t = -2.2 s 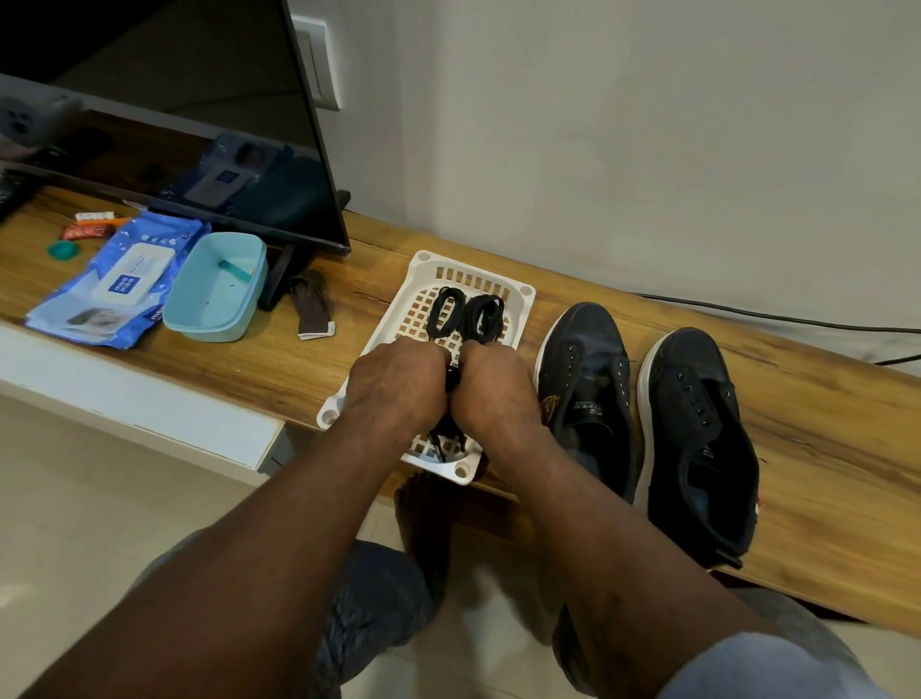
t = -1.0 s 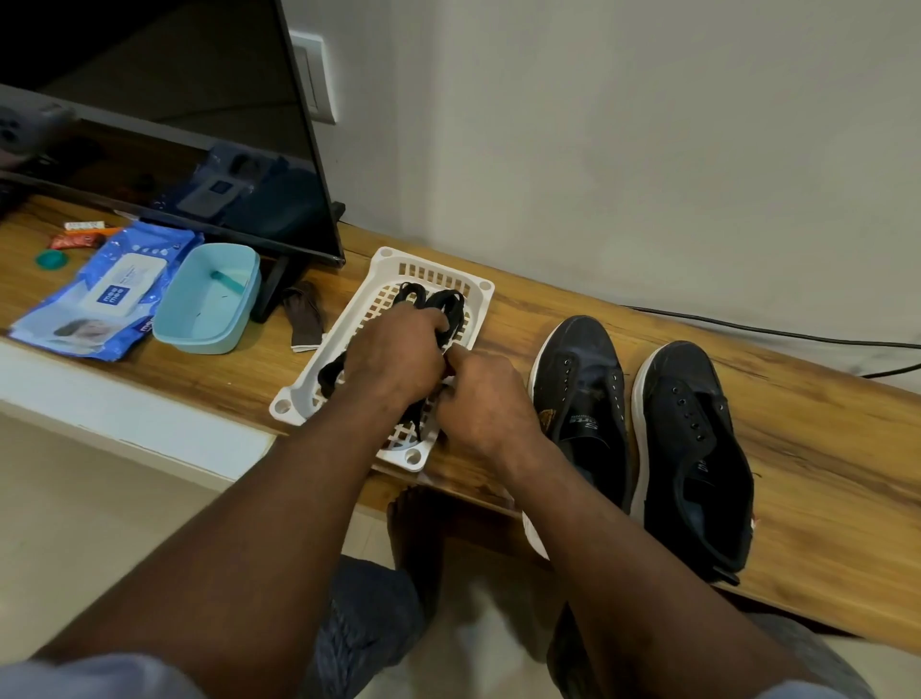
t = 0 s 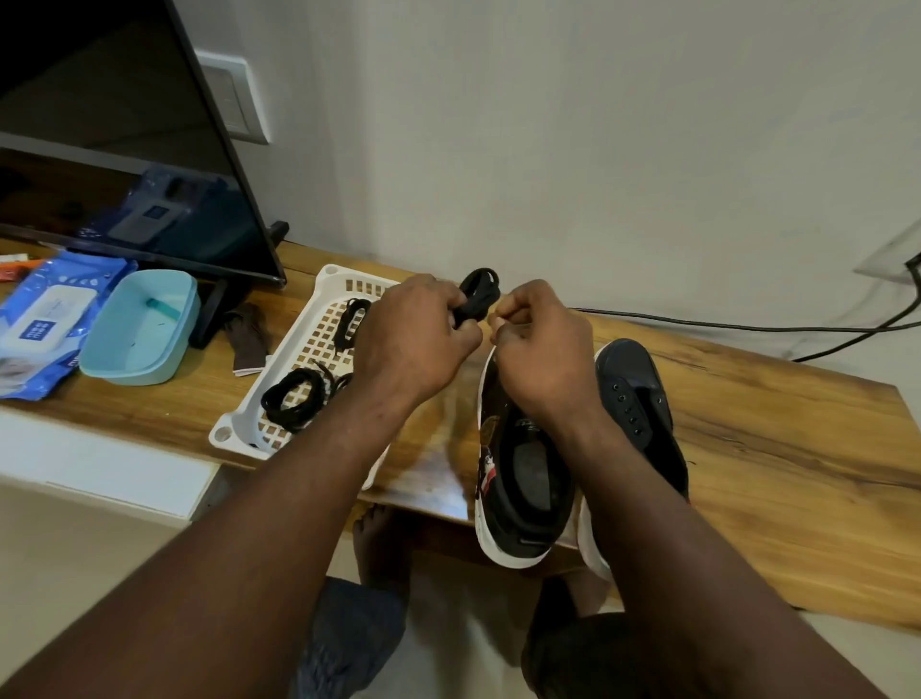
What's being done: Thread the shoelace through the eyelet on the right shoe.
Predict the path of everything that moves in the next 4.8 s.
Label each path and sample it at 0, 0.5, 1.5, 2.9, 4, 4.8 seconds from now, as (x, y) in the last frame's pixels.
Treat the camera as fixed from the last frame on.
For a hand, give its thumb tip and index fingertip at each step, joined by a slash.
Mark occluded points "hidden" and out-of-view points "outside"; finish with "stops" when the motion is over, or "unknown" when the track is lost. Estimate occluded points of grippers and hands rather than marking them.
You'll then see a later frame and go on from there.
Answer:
flat black shoelace: (476, 294) (601, 319) (700, 382) (726, 421) (728, 435) (749, 444)
left hand: (474, 319)/(471, 311) (567, 345)/(584, 343) (602, 321)/(597, 313) (704, 331)/(684, 346) (672, 392)/(675, 380) (712, 373)/(716, 374)
right hand: (507, 321)/(501, 310) (600, 351)/(590, 334) (693, 327)/(690, 357) (776, 397)/(756, 389) (723, 396)/(715, 397) (723, 411)/(717, 400)

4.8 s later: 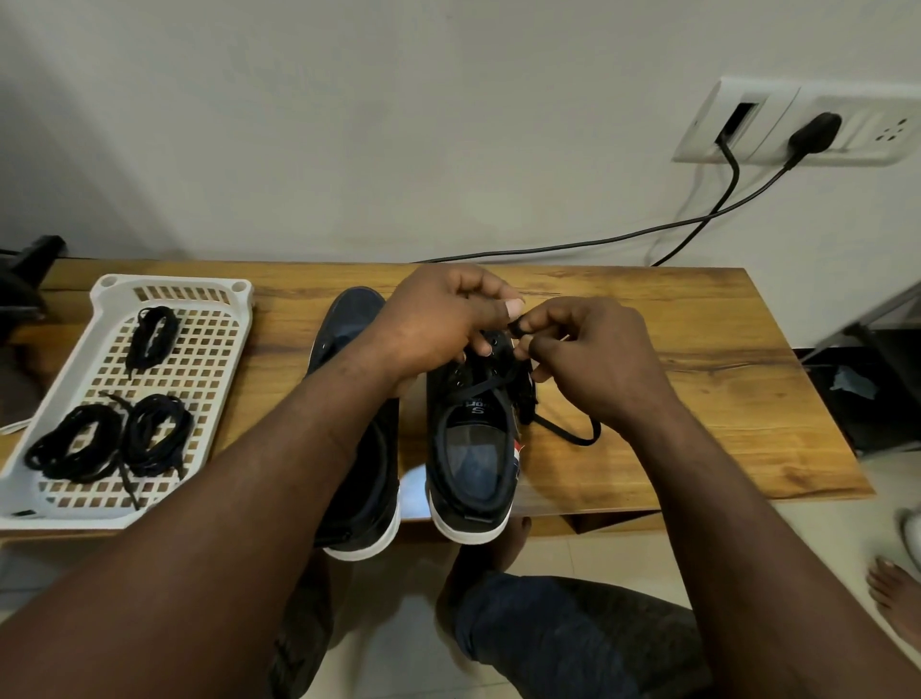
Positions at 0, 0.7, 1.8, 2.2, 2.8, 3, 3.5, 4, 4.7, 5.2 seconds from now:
flat black shoelace: (518, 378) (520, 375) (548, 383) (548, 410) (545, 435) (538, 436) (546, 434) stops
left hand: (510, 304)/(517, 304) (510, 303)/(516, 319) (558, 339)/(557, 345) (475, 379)/(484, 371) (490, 402)/(485, 393) (475, 413)/(467, 415) (481, 390)/(485, 398) (455, 340)/(465, 346) (487, 333)/(473, 349) (468, 342)/(489, 347)
right hand: (534, 341)/(519, 332) (541, 325)/(524, 303) (578, 283)/(564, 290) (560, 327)/(533, 324) (482, 352)/(513, 360) (474, 356)/(505, 359) (493, 342)/(506, 365) (521, 329)/(506, 339) (519, 341)/(519, 351) (512, 333)/(510, 343)

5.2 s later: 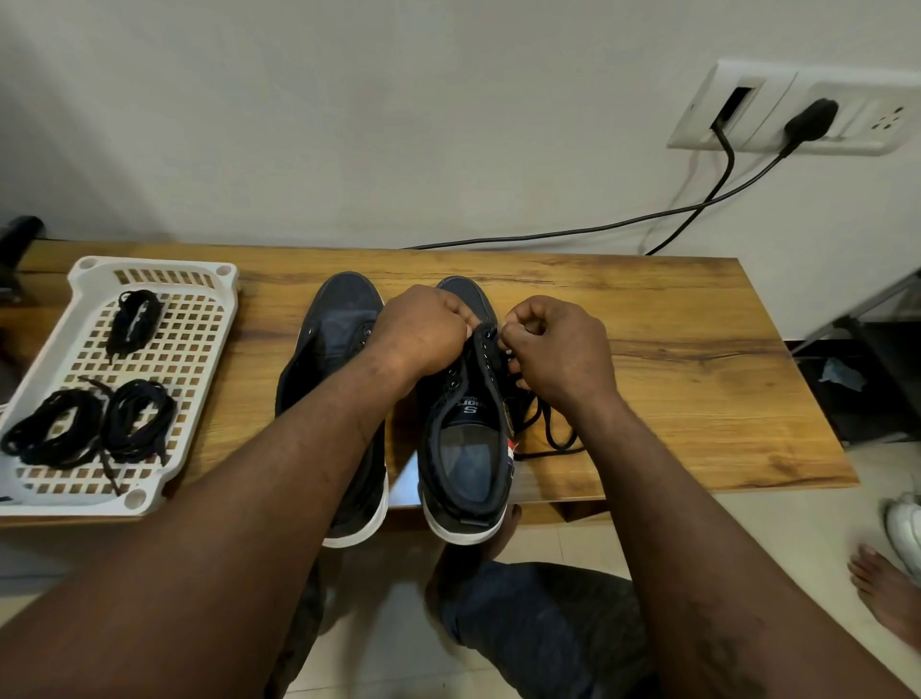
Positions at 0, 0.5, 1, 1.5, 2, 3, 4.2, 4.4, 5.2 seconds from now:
flat black shoelace: (541, 418) (538, 414) (539, 416) (538, 416) (536, 416) (531, 432) (528, 432) (531, 432) (529, 440)
left hand: (458, 329)/(480, 334) (475, 333)/(482, 334) (479, 329)/(485, 331) (477, 329)/(481, 331) (478, 332)/(478, 333) (449, 316)/(442, 320) unknown
right hand: (502, 319)/(501, 330) (517, 324)/(508, 329) (510, 327)/(509, 337) (511, 325)/(512, 334) (502, 323)/(501, 332) (476, 311)/(475, 317) (462, 324)/(453, 315) (460, 332)/(457, 326) (462, 332)/(464, 320)

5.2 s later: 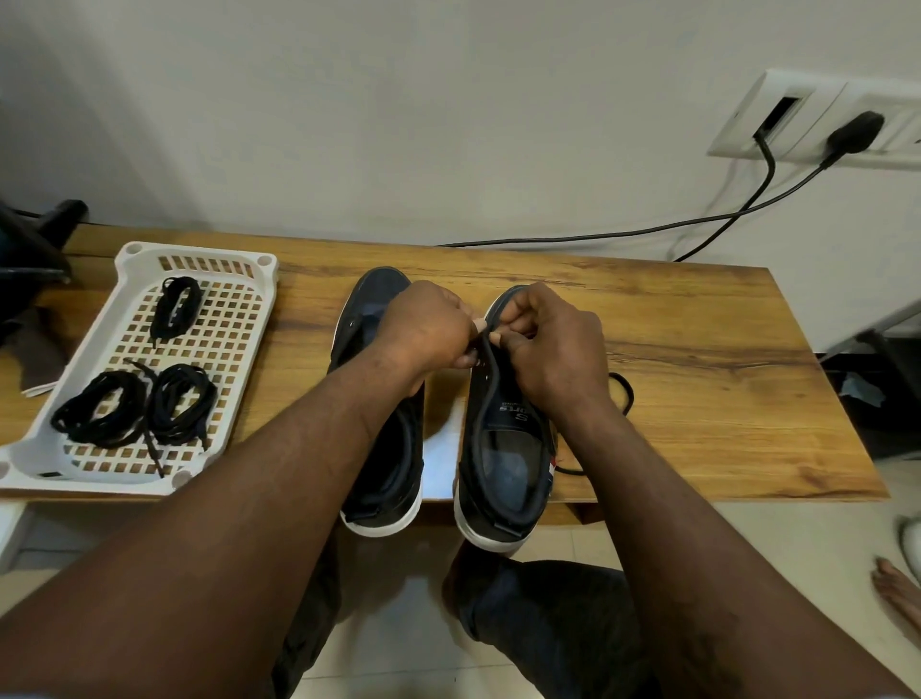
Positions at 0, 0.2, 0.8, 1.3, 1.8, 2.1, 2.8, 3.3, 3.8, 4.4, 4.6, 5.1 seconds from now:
flat black shoelace: (564, 440) (566, 436) (564, 442) (562, 434) (565, 436) (554, 433) (558, 425) (446, 295) (486, 333) stops
black sneaker with white sole: (505, 418) (505, 420) (497, 413) (494, 411) (495, 410) (486, 404) (478, 405) (477, 405) (471, 407) stops
left hand: (471, 328)/(475, 328) (475, 330)/(478, 334) (443, 281)/(454, 282) (464, 303)/(474, 308) (449, 309)/(462, 318) (432, 272)/(445, 268) (444, 308)/(437, 311) (421, 254)/(429, 258) (437, 327)/(415, 325) (433, 316)/(416, 305) (438, 296)/(427, 307) (437, 319)/(418, 315)
right hand: (500, 330)/(504, 319) (504, 336)/(501, 322) (484, 350)/(488, 318) (493, 342)/(497, 315) (495, 347)/(513, 314) (485, 344)/(503, 309) (519, 343)/(523, 336) stops

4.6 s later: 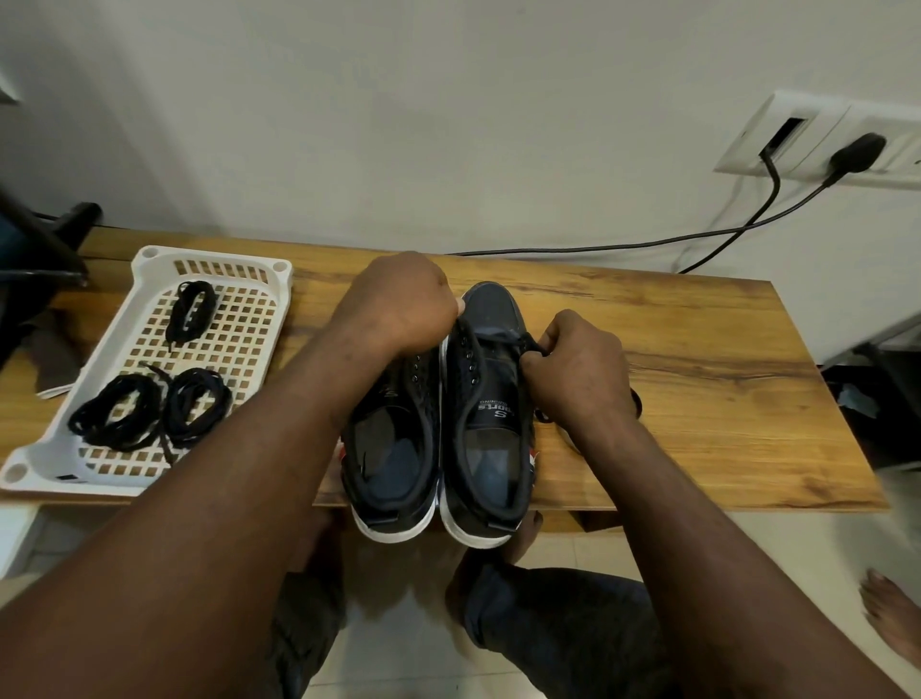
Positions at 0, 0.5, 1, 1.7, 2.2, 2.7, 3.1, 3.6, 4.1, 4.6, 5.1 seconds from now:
flat black shoelace: (499, 342) (502, 340) (491, 334) (499, 336) (531, 343) (540, 328) (531, 353) (549, 362) (553, 287) (630, 117) hidden
left hand: (454, 304)/(442, 316) (452, 327)/(433, 323) (464, 240)/(465, 263) (457, 272)/(446, 284) (453, 261)/(458, 268) (461, 261)/(443, 256) (509, 323)/(462, 339) (494, 304)/(474, 328) (490, 194)/(487, 192) outside unknown
right hand: (536, 351)/(543, 348) (534, 349)/(541, 347) (531, 350)/(538, 347) (535, 349)/(541, 346) (543, 285)/(546, 285) (579, 272)/(564, 265) (517, 349)/(535, 369) (564, 287)/(552, 299) (635, 145)/(616, 124) outside unknown

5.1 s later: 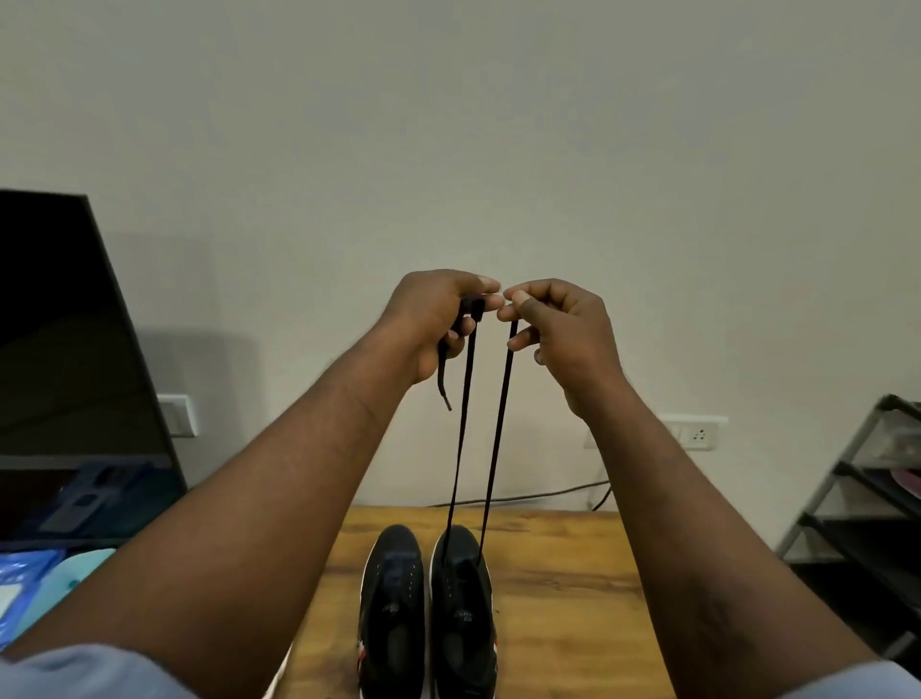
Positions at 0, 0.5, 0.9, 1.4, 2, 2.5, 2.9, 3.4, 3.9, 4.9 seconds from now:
flat black shoelace: (501, 411) (513, 361) (489, 473) (475, 527) (483, 564) (491, 573) (492, 577) (498, 581) (497, 578) (493, 591)
left hand: (480, 283)/(491, 288) (472, 223)/(504, 185) (478, 322)/(490, 318) (474, 470)/(478, 472) (467, 572)/(450, 558) (468, 574)/(460, 551) (468, 569)/(474, 540) (473, 572)/(482, 550) (472, 566)/(472, 565) (484, 562)/(470, 582)
right hand: (525, 294)/(511, 297) (552, 241)/(533, 197) (524, 319)/(515, 325) (491, 461)/(481, 466) (487, 562)/(484, 557) (493, 565)/(493, 568) (504, 567)/(499, 571) (509, 561)/(501, 567) (510, 551)/(505, 568) (491, 571)/(498, 581)

